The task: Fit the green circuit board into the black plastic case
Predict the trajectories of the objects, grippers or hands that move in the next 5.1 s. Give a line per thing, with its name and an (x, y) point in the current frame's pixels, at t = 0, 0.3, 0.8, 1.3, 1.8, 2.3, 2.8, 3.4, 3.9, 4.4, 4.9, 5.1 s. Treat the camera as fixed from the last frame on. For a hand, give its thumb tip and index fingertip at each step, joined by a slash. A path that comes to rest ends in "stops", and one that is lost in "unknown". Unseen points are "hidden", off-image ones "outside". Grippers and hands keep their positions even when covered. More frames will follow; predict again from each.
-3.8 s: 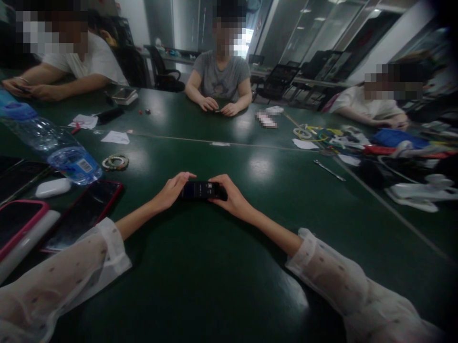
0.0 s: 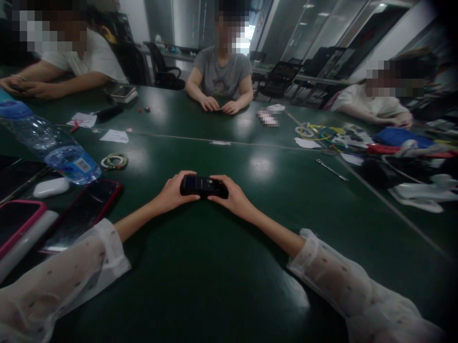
black plastic case cover: (205, 186) (205, 185) (206, 183) (219, 167) (222, 173) (220, 174) (220, 174) (210, 175) (206, 183) (205, 187) stops
right hand: (211, 198)/(211, 178) (211, 198)/(211, 178) (212, 196)/(213, 177) (224, 181)/(232, 166) (225, 180)/(233, 168) (223, 184)/(230, 170) (223, 185)/(230, 170) (217, 190)/(221, 169) (212, 196)/(212, 176) (211, 198)/(211, 179) stops

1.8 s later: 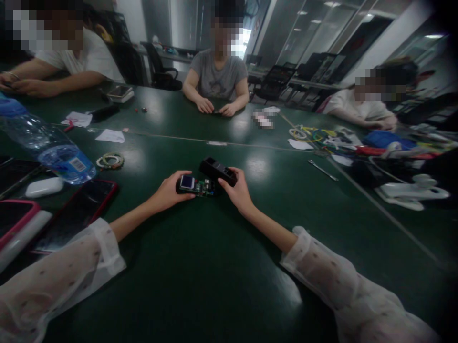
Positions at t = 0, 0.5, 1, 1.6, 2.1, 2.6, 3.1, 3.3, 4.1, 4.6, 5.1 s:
black plastic case cover: (218, 172) (217, 174) (216, 174) (206, 174) (202, 183) (201, 186) (201, 188) (201, 188) (200, 187) (199, 184) (220, 167)
left hand: (194, 195)/(193, 172) (193, 195)/(193, 174) (194, 195)/(193, 175) (193, 194)/(190, 174) (194, 197)/(190, 170) (196, 198)/(192, 171) (196, 199)/(193, 172) (195, 200)/(193, 173) (194, 200)/(192, 173) (193, 199)/(191, 177) (194, 198)/(188, 185)
right hand: (221, 179)/(228, 168) (219, 183)/(226, 170) (219, 184)/(225, 169) (213, 189)/(217, 168) (208, 195)/(209, 175) (207, 197)/(207, 178) (207, 199)/(207, 180) (208, 199)/(207, 180) (207, 199)/(207, 179) (208, 196)/(211, 176) (223, 178)/(235, 165)

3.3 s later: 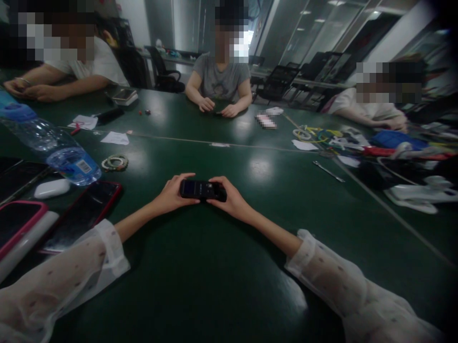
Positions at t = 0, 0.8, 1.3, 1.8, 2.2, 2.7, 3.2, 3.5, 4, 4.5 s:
black plastic case cover: (203, 190) (203, 189) (202, 186) (222, 169) (221, 176) (219, 176) (223, 169) (208, 176) (204, 181) (203, 186)
left hand: (197, 202)/(195, 174) (196, 202)/(195, 175) (195, 200)/(194, 179) (196, 199)/(190, 186) (196, 199)/(193, 183) (197, 198)/(194, 183) (196, 198)/(193, 183) (196, 197)/(192, 180) (195, 197)/(191, 176) (197, 199)/(192, 171)
right hand: (210, 201)/(210, 182) (210, 201)/(209, 181) (211, 198)/(213, 178) (226, 180)/(237, 166) (223, 182)/(234, 167) (223, 184)/(228, 168) (226, 179)/(232, 166) (218, 190)/(220, 172) (216, 193)/(214, 175) (211, 198)/(209, 178)

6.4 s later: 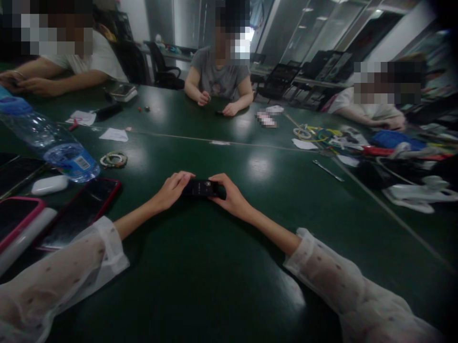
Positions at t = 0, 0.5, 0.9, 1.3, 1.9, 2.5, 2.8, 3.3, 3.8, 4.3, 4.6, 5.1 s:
black plastic case cover: (205, 189) (204, 188) (204, 187) (204, 186) (203, 181) (221, 171) (221, 172) (211, 171) (205, 179) (202, 184) stops
left hand: (187, 175)/(194, 178) (198, 200)/(194, 172) (196, 199)/(195, 172) (196, 198)/(194, 173) (195, 196)/(192, 180) (195, 194)/(193, 179) (196, 194)/(193, 179) (195, 194)/(192, 178) (195, 196)/(190, 173) (196, 193)/(194, 175) (197, 198)/(195, 177) (198, 198)/(195, 177)
right hand: (212, 197)/(210, 180) (213, 196)/(211, 179) (212, 196)/(211, 179) (212, 195)/(212, 178) (214, 194)/(221, 173) (224, 179)/(235, 169) (222, 182)/(232, 167) (219, 186)/(225, 166) (215, 190)/(214, 171) (212, 196)/(212, 177) (212, 197)/(212, 179) (212, 198)/(212, 181)

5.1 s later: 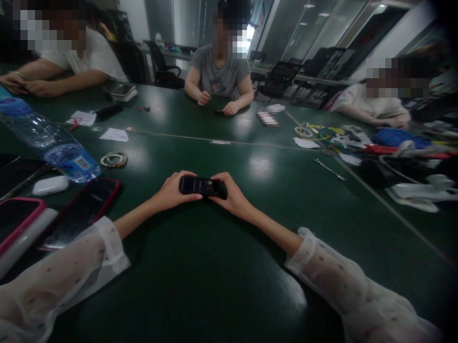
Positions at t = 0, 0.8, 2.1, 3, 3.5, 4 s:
black plastic case cover: (203, 187) (203, 187) (203, 187) (204, 186) (205, 181) (216, 169)
right hand: (213, 197)/(212, 180) (212, 197)/(212, 181) (212, 197)/(213, 180) (212, 196)/(211, 178) (212, 193)/(215, 174) (222, 183)/(232, 166)

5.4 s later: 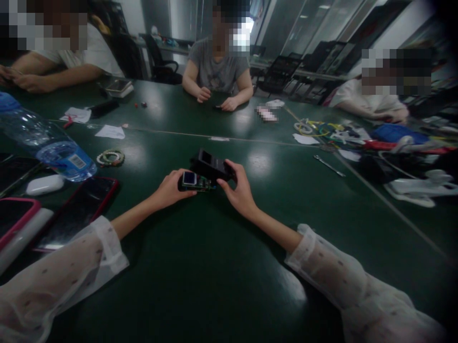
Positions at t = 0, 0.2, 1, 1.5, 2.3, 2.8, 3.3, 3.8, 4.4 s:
black plastic case cover: (213, 166) (206, 174) (201, 181) (202, 187) stops
right hand: (220, 180)/(226, 161) (215, 187)/(216, 165) (210, 193)/(209, 171) (210, 197)/(208, 179) (210, 197)/(207, 179) (210, 196)/(208, 178) (210, 190)/(210, 174) (209, 195)/(209, 179) (210, 194)/(209, 178)

